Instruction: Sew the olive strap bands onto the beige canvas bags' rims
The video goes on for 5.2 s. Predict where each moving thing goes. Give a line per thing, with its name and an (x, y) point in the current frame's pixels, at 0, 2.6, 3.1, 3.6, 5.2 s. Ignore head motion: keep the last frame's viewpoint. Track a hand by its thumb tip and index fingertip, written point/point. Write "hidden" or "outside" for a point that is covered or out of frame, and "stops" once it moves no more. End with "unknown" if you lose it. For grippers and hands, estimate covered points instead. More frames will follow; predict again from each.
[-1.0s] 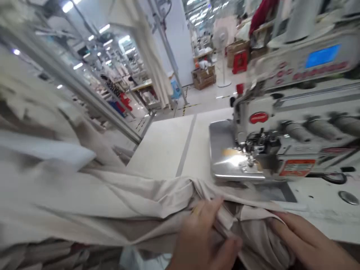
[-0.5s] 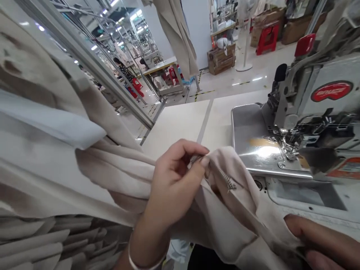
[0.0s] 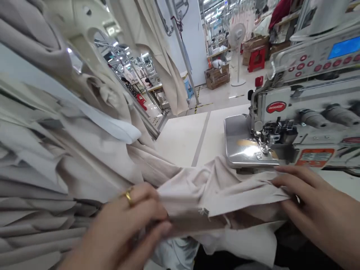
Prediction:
beige canvas bag: (202, 195) (218, 175) stops
olive strap band: hidden (324, 253) (293, 235) (287, 236) (273, 222)
left hand: (171, 209)/(180, 192) (296, 256)/(265, 252) (268, 219)/(268, 233) (270, 218)/(290, 223) (263, 241)/(272, 227)

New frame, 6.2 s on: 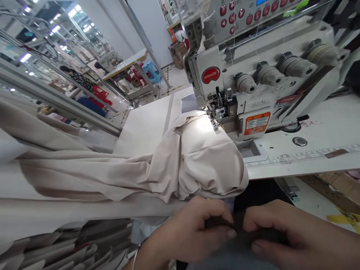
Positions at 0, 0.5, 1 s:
olive strap band: (241, 234) (221, 221) (220, 225)
left hand: (234, 238)/(229, 242) (187, 223)/(181, 221) (184, 219)/(179, 216)
right hand: (251, 241)/(244, 236) (252, 229)/(258, 235) (253, 238)/(255, 234)

